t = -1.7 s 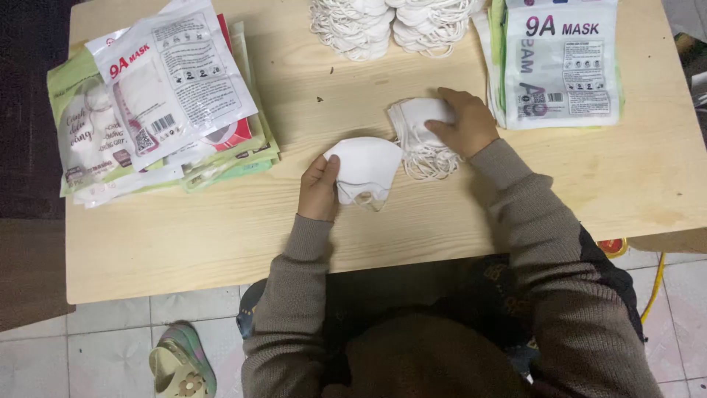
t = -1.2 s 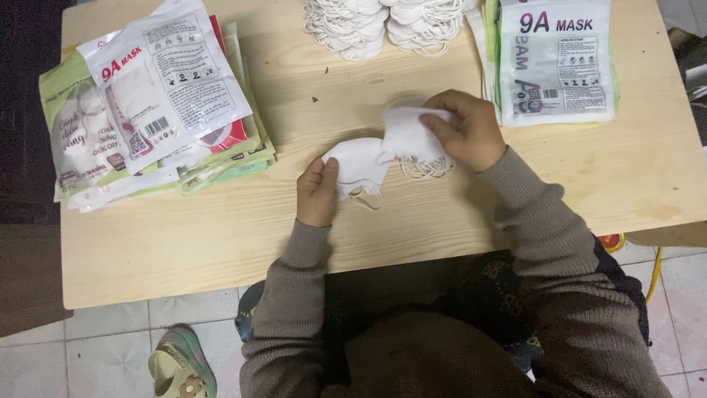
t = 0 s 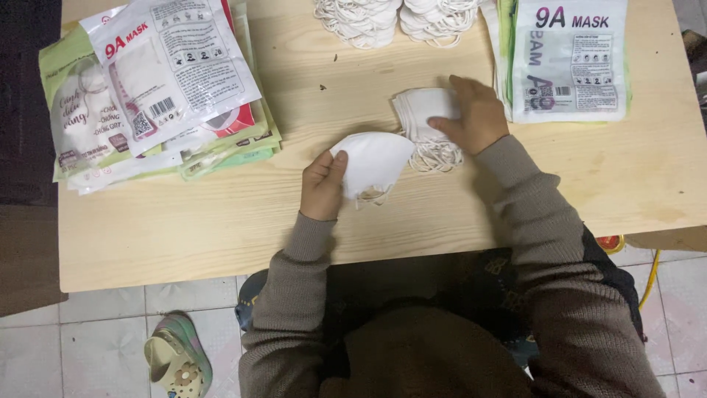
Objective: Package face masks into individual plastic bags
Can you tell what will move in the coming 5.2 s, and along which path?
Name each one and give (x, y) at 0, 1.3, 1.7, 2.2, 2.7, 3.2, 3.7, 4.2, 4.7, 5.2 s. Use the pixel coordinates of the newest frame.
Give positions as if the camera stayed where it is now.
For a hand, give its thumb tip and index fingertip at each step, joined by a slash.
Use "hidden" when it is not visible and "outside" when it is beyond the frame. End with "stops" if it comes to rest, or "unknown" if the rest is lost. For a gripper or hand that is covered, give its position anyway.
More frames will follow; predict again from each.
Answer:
stack of white face masks: (372, 163) (381, 173) (375, 165) (375, 166) (374, 166) (371, 167) (378, 175) (378, 175) stops
white face mask: (430, 113) (387, 174) hidden hidden hidden hidden hidden hidden hidden hidden
white face mask: hidden (431, 114) (431, 114) (431, 114) (429, 114) (428, 128) (387, 179) (379, 172) hidden hidden
left hand: (337, 156)/(344, 150) (352, 159)/(360, 154) (343, 155)/(347, 143) (341, 154)/(346, 144) (341, 154)/(348, 146) (336, 160)/(342, 154) (346, 157)/(353, 148) (351, 159)/(359, 151) (348, 156)/(351, 144) (343, 155)/(348, 145)
right hand: (425, 122)/(452, 78) (386, 155)/(388, 146) (427, 111)/(440, 86) (431, 126)/(449, 83) (431, 127)/(447, 95) (433, 134)/(429, 111) (379, 176)/(378, 163) (377, 172)/(385, 150) (386, 142)/(392, 124) (430, 122)/(447, 82)

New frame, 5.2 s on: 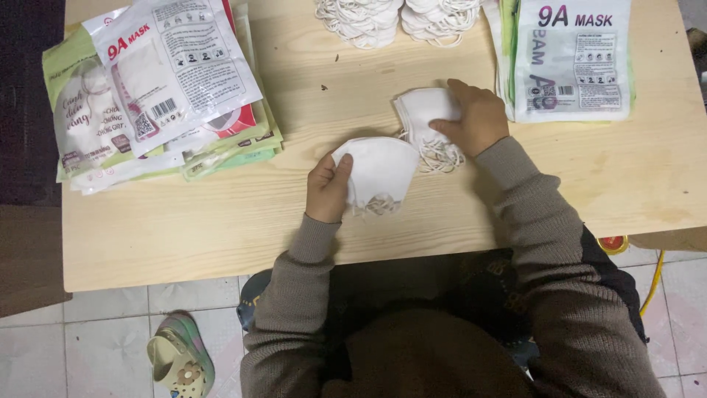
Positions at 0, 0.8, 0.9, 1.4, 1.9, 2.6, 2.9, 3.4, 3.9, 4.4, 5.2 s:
stack of white face masks: (377, 170) (375, 169) (380, 169) (379, 167) (377, 167) (371, 169) (376, 169) (379, 168) (375, 166) (363, 166) (371, 170)
white face mask: (431, 114) (388, 168) (386, 169) hidden hidden hidden hidden hidden hidden hidden hidden
white face mask: hidden (434, 113) (434, 113) (434, 113) (434, 113) (387, 166) (381, 170) hidden hidden hidden hidden
white face mask: hidden hidden hidden hidden hidden (437, 110) (437, 110) (430, 112) (434, 110) (427, 130) (377, 163)
right hand: (432, 122)/(449, 82) (396, 152)/(398, 144) (393, 155)/(395, 147) (431, 109)/(438, 90) (443, 114)/(451, 82) (399, 145)/(402, 137) (389, 153)/(392, 143) (434, 122)/(452, 84) (452, 96)/(460, 88) (451, 114)/(451, 96) (398, 145)/(401, 133)

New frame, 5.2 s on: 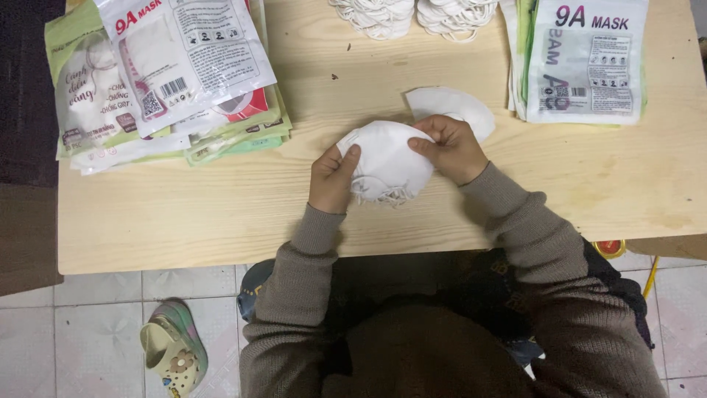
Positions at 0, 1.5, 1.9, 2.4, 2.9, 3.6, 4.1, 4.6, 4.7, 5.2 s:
stack of white face masks: (381, 166) (387, 164) (386, 166) (385, 166) (385, 165) (373, 165) (380, 161) (376, 160) (376, 160) (366, 159)
white face mask: (451, 109) (451, 109) (451, 109) (443, 114) (439, 113) (400, 162) hidden hidden hidden hidden
white face mask: hidden hidden hidden hidden hidden (455, 109) (455, 109) (450, 111) (453, 114) (401, 166)
left hand: (354, 144)/(357, 134) (365, 155)/(340, 115) (365, 158)/(374, 148) (364, 157)/(374, 147) (364, 156)/(373, 144) (353, 149)/(361, 149) (355, 145)/(360, 139) (352, 144)/(352, 133) (350, 142)/(354, 133) (354, 155)/(365, 151)
right hand: (410, 141)/(412, 129) (452, 107)/(460, 90) (453, 124)/(470, 89) (460, 109)/(466, 95) (461, 106)/(460, 93) (415, 139)/(416, 127) (441, 118)/(463, 81) (459, 99)/(465, 91) (467, 95)/(470, 90) (408, 146)/(411, 135)

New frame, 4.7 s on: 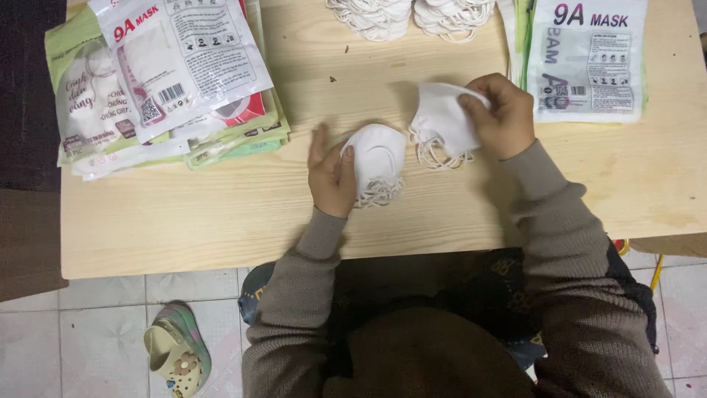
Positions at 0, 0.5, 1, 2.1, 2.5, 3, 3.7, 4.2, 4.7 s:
white face mask: (449, 116) (398, 169) hidden hidden hidden hidden hidden hidden hidden
white face mask: hidden (449, 111) (449, 111) (444, 119) (389, 160) hidden hidden hidden hidden
white face mask: hidden hidden hidden hidden (446, 111) (446, 111) (449, 114) (431, 141) (397, 171)
left hand: (347, 145)/(351, 136) (352, 158)/(363, 153) (341, 146)/(349, 134) (345, 147)/(352, 138) (350, 148)/(360, 138) (347, 148)/(354, 138) (346, 147)/(352, 137) (345, 148)/(352, 138) (362, 154)/(369, 142)
right hand: (464, 97)/(467, 91) (405, 148)/(409, 138) (444, 115)/(448, 95) (451, 104)/(460, 95) (403, 140)/(406, 135) (434, 117)/(439, 99) (460, 105)/(469, 93) (440, 122)/(439, 114) (401, 153)/(401, 144)

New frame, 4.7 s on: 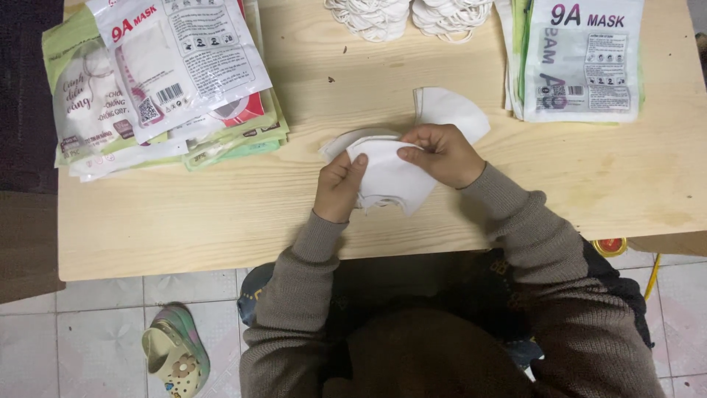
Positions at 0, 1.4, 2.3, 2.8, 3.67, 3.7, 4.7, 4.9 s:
white face mask: (453, 112) (423, 139) (391, 171) hidden hidden hidden hidden hidden
white face mask: hidden hidden (446, 113) (446, 113) (441, 115) (441, 115) (374, 159) hidden
left hand: (361, 155)/(368, 144) (343, 148)/(345, 137) (364, 156)/(367, 144) (346, 148)/(348, 136) (345, 153)/(335, 131) (346, 155)/(330, 127) (336, 150)/(340, 155) (341, 149)/(337, 154)
right hand: (400, 155)/(400, 146) (428, 129)/(427, 124) (393, 155)/(394, 148) (448, 132)/(463, 97) (454, 121)/(455, 113) (455, 118)/(456, 110) (432, 123)/(438, 105) (450, 128)/(460, 102)

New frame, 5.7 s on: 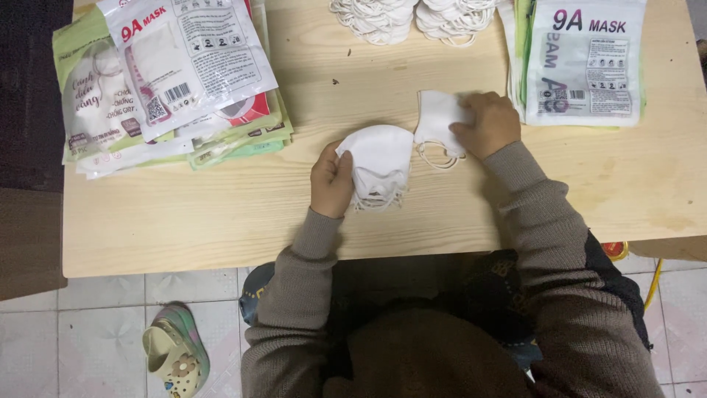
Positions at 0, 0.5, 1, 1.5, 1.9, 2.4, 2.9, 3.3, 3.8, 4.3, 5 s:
stack of white face masks: (377, 164) (376, 166) (372, 170) (377, 167) (382, 164) (381, 165) (379, 176) (379, 175) (442, 122) (448, 122) (448, 122)
white face mask: (442, 117) (445, 116) (390, 157) (386, 161) hidden hidden hidden hidden hidden hidden hidden
white face mask: hidden hidden (448, 114) (448, 114) (448, 114) (448, 118) (398, 162) (344, 152) (354, 153) (399, 161) (392, 162)
left hand: (343, 150)/(352, 139) (341, 150)/(352, 141) (345, 152)/(357, 145) (356, 149)/(363, 139) (346, 153)/(353, 145) (355, 162)/(360, 152) (346, 145)/(362, 154) (313, 149)/(316, 134) (317, 147)/(320, 137) (357, 146)/(365, 138) (351, 155)/(358, 152)
right hand: (455, 127)/(464, 106) (461, 105)/(463, 97) (406, 152)/(403, 129) (398, 159)/(395, 139) (459, 114)/(464, 93) (464, 116)/(470, 104) (411, 146)/(412, 133) (370, 169)/(375, 144) (422, 157)/(415, 128) (453, 121)/(468, 86) (465, 118)/(472, 100)

